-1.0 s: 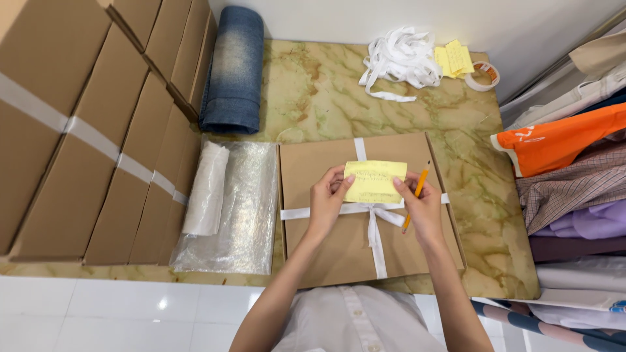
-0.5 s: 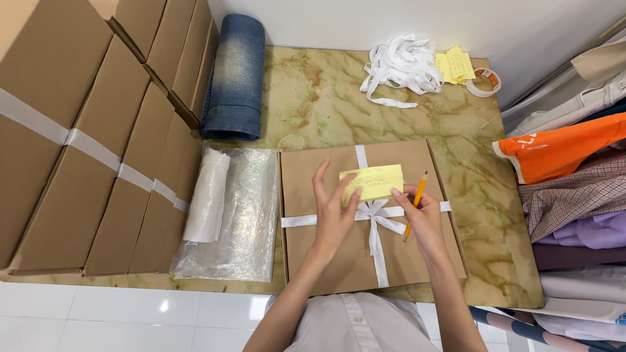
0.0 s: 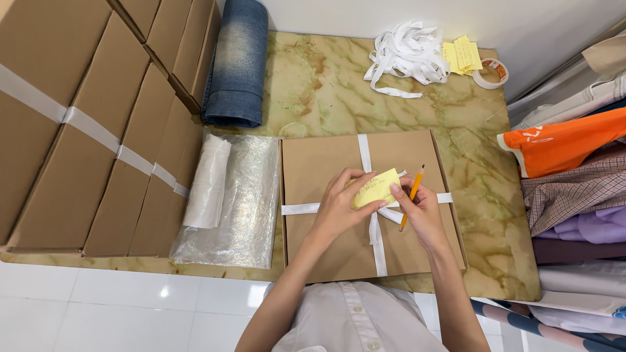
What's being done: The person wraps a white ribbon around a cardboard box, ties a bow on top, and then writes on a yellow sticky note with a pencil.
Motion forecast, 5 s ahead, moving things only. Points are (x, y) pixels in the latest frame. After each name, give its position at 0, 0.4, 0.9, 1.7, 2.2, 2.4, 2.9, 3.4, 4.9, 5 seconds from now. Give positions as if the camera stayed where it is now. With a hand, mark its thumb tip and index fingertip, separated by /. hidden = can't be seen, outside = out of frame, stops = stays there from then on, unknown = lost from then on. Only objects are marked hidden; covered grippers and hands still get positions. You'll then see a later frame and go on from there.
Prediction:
left hand: (382, 205)/(375, 174) (379, 204)/(379, 176) (377, 204)/(380, 181) (361, 192)/(371, 186) (367, 194)/(371, 187) (368, 190)/(369, 187) (359, 185)/(355, 184) (355, 184)/(358, 184) (376, 201)/(372, 189) (374, 199)/(372, 189)
right hand: (392, 186)/(388, 188) (382, 198)/(386, 202) (383, 191)/(383, 191) (397, 176)/(400, 183) (394, 179)/(401, 190) (394, 182)/(408, 195) (396, 180)/(399, 183) (388, 186)/(392, 184) (385, 181)/(401, 187) (384, 183)/(396, 187)

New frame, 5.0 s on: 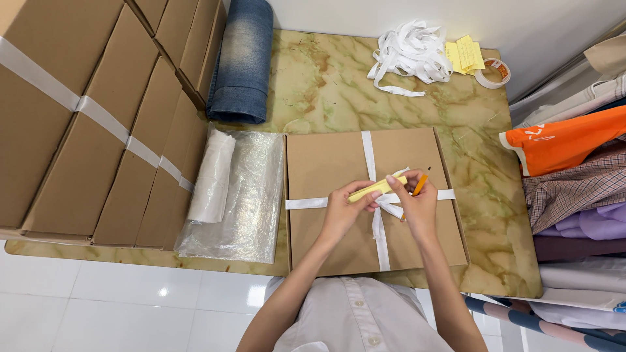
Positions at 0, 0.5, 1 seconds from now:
left hand: (377, 193)/(375, 184) (372, 187)/(373, 191) (370, 184)/(364, 191)
right hand: (388, 177)/(400, 181) (388, 178)/(393, 180) (387, 175)/(400, 165)

